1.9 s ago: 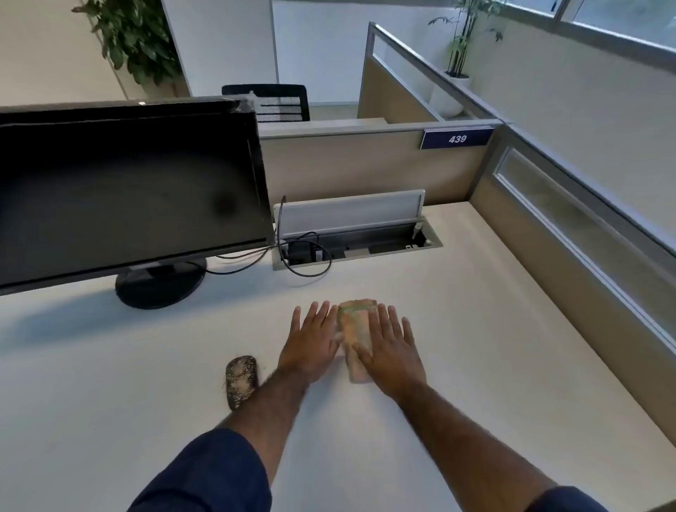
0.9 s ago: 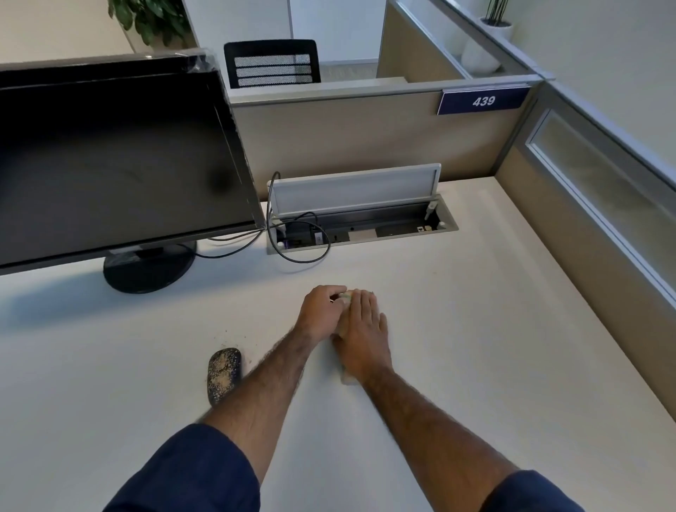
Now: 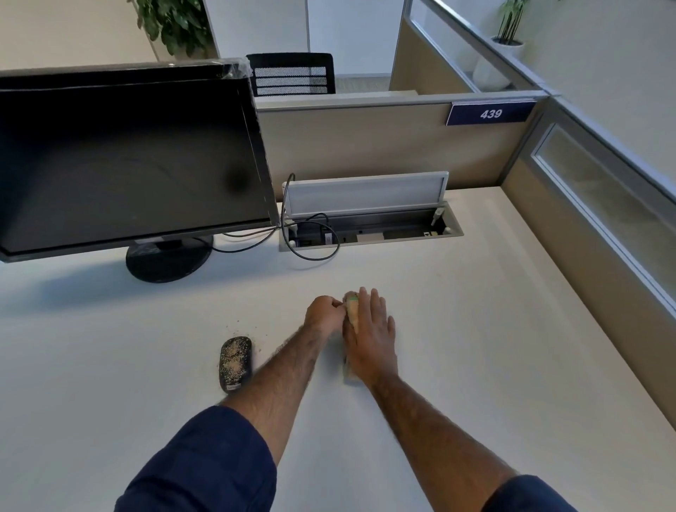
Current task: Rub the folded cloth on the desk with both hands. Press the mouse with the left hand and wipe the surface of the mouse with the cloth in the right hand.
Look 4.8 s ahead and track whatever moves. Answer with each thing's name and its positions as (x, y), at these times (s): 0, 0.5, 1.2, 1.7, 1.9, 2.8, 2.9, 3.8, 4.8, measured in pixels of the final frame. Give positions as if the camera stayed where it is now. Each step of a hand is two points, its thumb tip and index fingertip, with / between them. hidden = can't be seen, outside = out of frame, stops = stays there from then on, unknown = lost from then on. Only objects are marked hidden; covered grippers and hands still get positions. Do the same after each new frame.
folded green and orange cloth: (352, 334) (353, 329) (320, 351) (267, 368) (264, 370) (263, 383) (265, 384) (280, 381) (264, 368)
left hand: (342, 305)/(346, 316) (350, 293)/(366, 299) (247, 344)/(226, 318) (237, 396)/(215, 341) (232, 396)/(218, 339) (236, 392)/(219, 337) stops
right hand: (346, 322)/(363, 290) (348, 331)/(362, 285) (317, 345)/(314, 311) (251, 350)/(259, 321) (250, 353)/(257, 323) (241, 341)/(244, 327) (242, 344)/(244, 329) (254, 385)/(242, 360) (247, 335)/(235, 331)

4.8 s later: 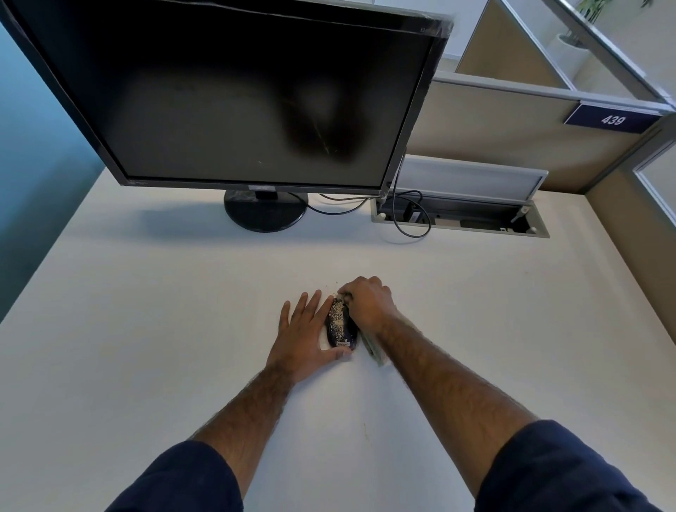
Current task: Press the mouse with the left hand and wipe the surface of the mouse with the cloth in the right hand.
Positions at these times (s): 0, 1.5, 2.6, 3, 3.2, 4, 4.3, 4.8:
folded green and orange cloth: (371, 331) (383, 350) (389, 348) (380, 338) (385, 337) (382, 349) (374, 356) (374, 356)
right hand: (357, 297)/(341, 292) (359, 335)/(351, 324) (361, 355)/(352, 340) (349, 339)/(342, 321) (344, 340)/(337, 326) (350, 343)/(342, 327) (357, 346)/(352, 335) (362, 334)/(358, 327)

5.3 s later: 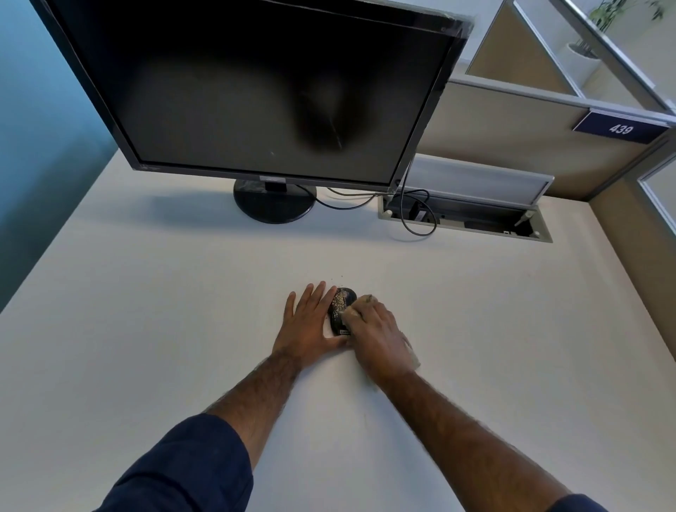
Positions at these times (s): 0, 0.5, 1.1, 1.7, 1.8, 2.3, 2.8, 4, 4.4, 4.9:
folded green and orange cloth: (384, 340) (371, 342) (373, 341) (372, 345) (374, 351) (371, 337) (374, 349) (376, 351) (386, 335) (380, 342)
left hand: (355, 338)/(333, 286) (356, 335)/(331, 285) (352, 334)/(331, 285) (354, 334)/(331, 284) (353, 334)/(331, 285) (356, 336)/(330, 285) (359, 346)/(330, 285) (355, 332)/(324, 278) (340, 307)/(317, 276) (341, 308)/(317, 275)
right hand: (353, 331)/(348, 318) (356, 321)/(347, 315) (351, 327)/(346, 321) (354, 337)/(349, 326) (354, 347)/(350, 336) (358, 311)/(352, 307) (359, 329)/(356, 332) (362, 334)/(357, 332) (353, 342)/(346, 331) (375, 348)/(365, 328)

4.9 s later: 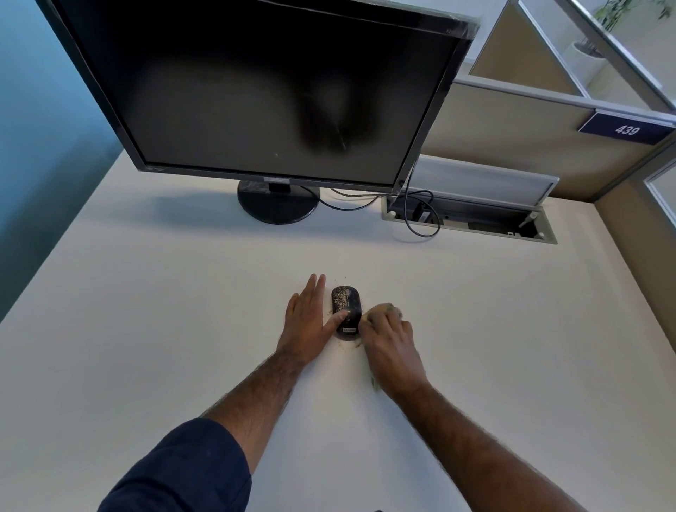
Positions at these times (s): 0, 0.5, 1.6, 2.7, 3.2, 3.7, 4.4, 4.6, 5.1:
folded green and orange cloth: (383, 343) (382, 339) (385, 314) (384, 311) (389, 296) (388, 302) (389, 301) (391, 305) (387, 314)
left hand: (344, 309)/(320, 276) (347, 311)/(320, 275) (353, 322)/(318, 273) stops
right hand: (378, 349)/(368, 329) (372, 313)/(372, 317) (342, 307)/(336, 307) (351, 293)/(348, 293) (340, 305)/(335, 302) (343, 298)/(339, 297) (358, 275)/(354, 276) (358, 284)/(354, 283) (362, 290)/(359, 288)

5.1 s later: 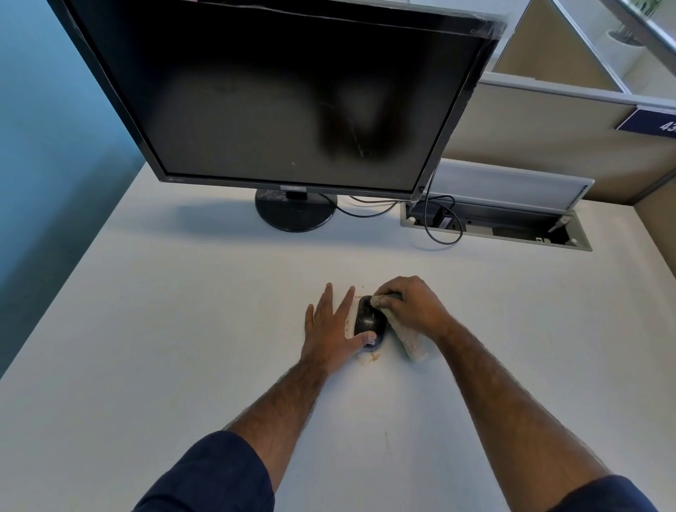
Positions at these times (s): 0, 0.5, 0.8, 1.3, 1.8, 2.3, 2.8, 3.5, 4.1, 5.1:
folded green and orange cloth: (406, 327) (414, 328) (415, 327) (424, 314) (425, 313) (426, 334) (425, 323) (425, 318) (423, 338) (421, 352)
left hand: (374, 334)/(349, 287) (375, 333)/(361, 298) (374, 333)/(360, 298) (373, 333)/(361, 298) (372, 332)/(360, 298) (373, 332)/(360, 298) (374, 332)/(361, 298) (373, 334)/(362, 299) (357, 313)/(361, 297) (369, 315)/(364, 300)
right hand: (380, 301)/(376, 299) (380, 315)/(395, 296) (394, 315)/(392, 296) (394, 304)/(384, 303) (388, 306)/(375, 299) (384, 338)/(374, 331) (384, 307)/(378, 303) (387, 301)/(381, 299) (382, 334)/(375, 327) (371, 356)/(362, 338)

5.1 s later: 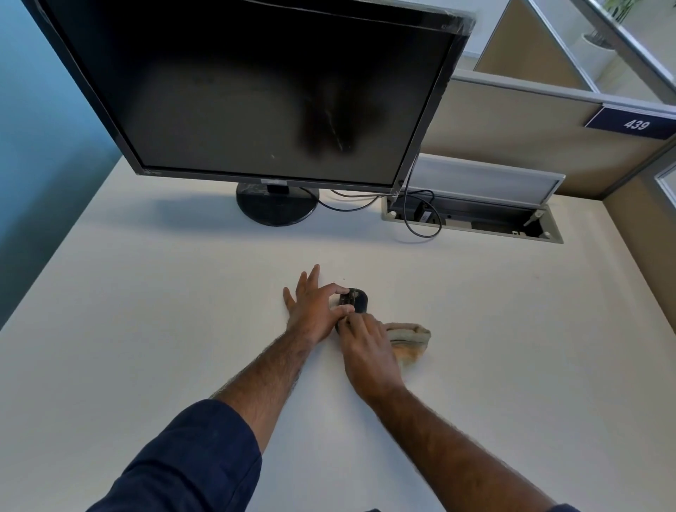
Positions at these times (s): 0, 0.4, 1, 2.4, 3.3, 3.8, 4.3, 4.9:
folded green and orange cloth: (399, 341) (401, 343) (408, 307) (403, 286) (391, 279) (386, 279) (391, 276) (402, 289)
left hand: (350, 306)/(345, 292) (350, 306)/(345, 292) (361, 321)/(310, 276) (362, 325)/(300, 278) stops
right hand: (352, 346)/(343, 328) (349, 350)/(341, 341) (367, 301)/(361, 286) (360, 287)/(357, 286) (348, 282)/(346, 280) (339, 292)/(337, 290) (347, 280)/(346, 279) (362, 285)/(359, 285)

